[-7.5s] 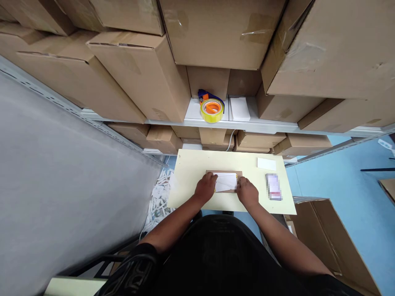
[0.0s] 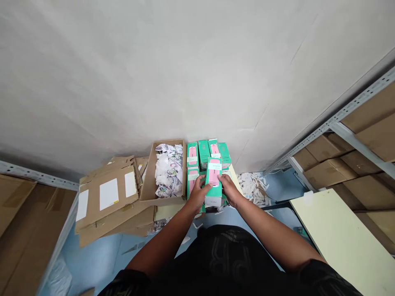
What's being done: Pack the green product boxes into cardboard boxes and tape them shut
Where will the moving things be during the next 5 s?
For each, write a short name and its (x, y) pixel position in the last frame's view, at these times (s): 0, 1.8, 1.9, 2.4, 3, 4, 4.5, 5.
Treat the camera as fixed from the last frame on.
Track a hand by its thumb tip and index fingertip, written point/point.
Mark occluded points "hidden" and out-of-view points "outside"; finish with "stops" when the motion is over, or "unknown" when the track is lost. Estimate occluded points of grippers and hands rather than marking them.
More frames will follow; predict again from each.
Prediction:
green product box: (214, 183) (342, 225) (351, 231) (371, 243) (370, 239) (366, 239) (369, 244) (371, 244)
pale blue bottle: hidden hidden hidden (382, 248) (378, 240) (377, 241) (380, 245) outside
right hand: (218, 175)/(219, 177) (340, 230)/(361, 231) (345, 235)/(364, 236) (363, 249)/(369, 243) (379, 248)/(386, 247) (374, 245)/(377, 244) (379, 249)/(385, 248) outside

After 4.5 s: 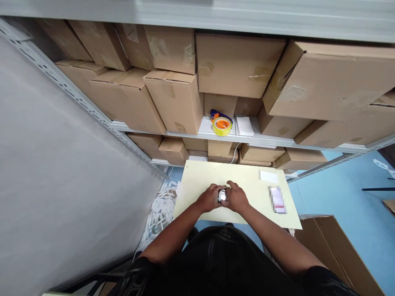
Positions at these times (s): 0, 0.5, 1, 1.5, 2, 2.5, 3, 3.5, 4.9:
pale blue bottle: (222, 196) (229, 188) (230, 182) (225, 189) (223, 184) (226, 180) (224, 178) (224, 187) (226, 192)
left hand: (220, 206)/(223, 187) (223, 204)/(222, 185) (229, 198)/(225, 180) (215, 197)/(224, 193) (211, 192)/(225, 191) (219, 198)/(222, 183) stops
right hand: (224, 200)/(225, 192) (234, 187)/(235, 176) (242, 168)/(237, 165) (237, 174)/(226, 169) (228, 172)/(225, 166) (229, 168)/(230, 162) (226, 168)/(227, 163) (241, 171)/(228, 166) (224, 196)/(225, 184)

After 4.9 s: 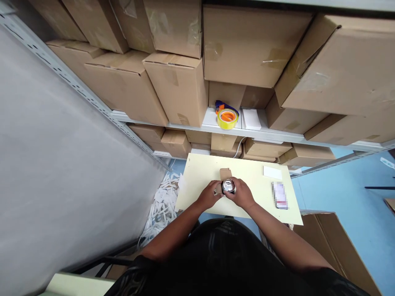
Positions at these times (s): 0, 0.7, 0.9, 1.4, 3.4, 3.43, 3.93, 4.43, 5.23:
green product box: (226, 186) (226, 187) (225, 186) (228, 190) (205, 170) (204, 168) (199, 160) stops
tape dispenser with yellow tape: (227, 116) (227, 116) (227, 116) (227, 116) (227, 116) (227, 116) (227, 116) (225, 116) (239, 180)
left hand: (222, 195)/(223, 182) (223, 193)/(226, 186) (221, 187)/(220, 174) (222, 194)/(226, 187) unknown
right hand: (226, 191)/(228, 179) (230, 195)/(231, 185) (230, 191)/(231, 184) (229, 195)/(232, 185) (208, 179)/(208, 170) (206, 177)/(206, 168) (204, 163)/(205, 157) (231, 117)/(234, 113) (245, 181)/(246, 182)

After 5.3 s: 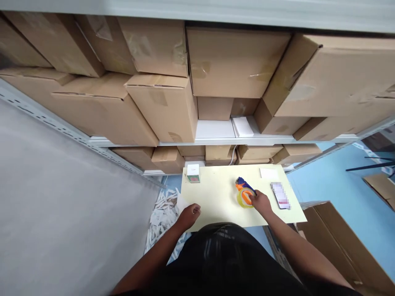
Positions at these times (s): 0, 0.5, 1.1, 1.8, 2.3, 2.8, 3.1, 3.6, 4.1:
left hand: (199, 212)/(201, 211) (225, 231)/(225, 229) (217, 293)/(216, 284) outside unknown
right hand: (250, 195)/(251, 196) (256, 194)/(257, 195) (238, 227)/(235, 223) outside unknown

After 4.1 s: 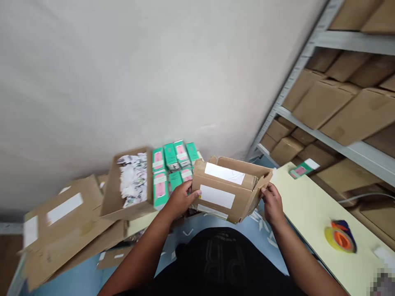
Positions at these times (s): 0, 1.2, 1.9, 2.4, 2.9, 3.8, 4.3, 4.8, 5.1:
tape dispenser with yellow tape: (341, 237) (341, 237) (341, 237) (341, 237) (341, 237) (341, 237) (341, 237) (341, 237) (333, 229)
cardboard box with white labels: (227, 189) (301, 178) (314, 184) (326, 193) (326, 194) (322, 195) (324, 195) (317, 196) (320, 198)
left hand: (200, 191)/(199, 185) (299, 172)/(292, 167) (306, 175)/(298, 169) (313, 172)/(308, 169) (310, 178)/(308, 173) (312, 182)/(315, 175) (309, 174)/(309, 177) (306, 181)/(308, 179) (308, 184)/(312, 187)
right hand: (262, 188)/(260, 183) (300, 190)/(301, 180) (323, 207)/(317, 198) (347, 213)/(338, 208) (358, 217)/(348, 214) (338, 210)/(343, 216) (351, 217)/(343, 214) (336, 210)/(342, 214) (350, 226)/(345, 225)

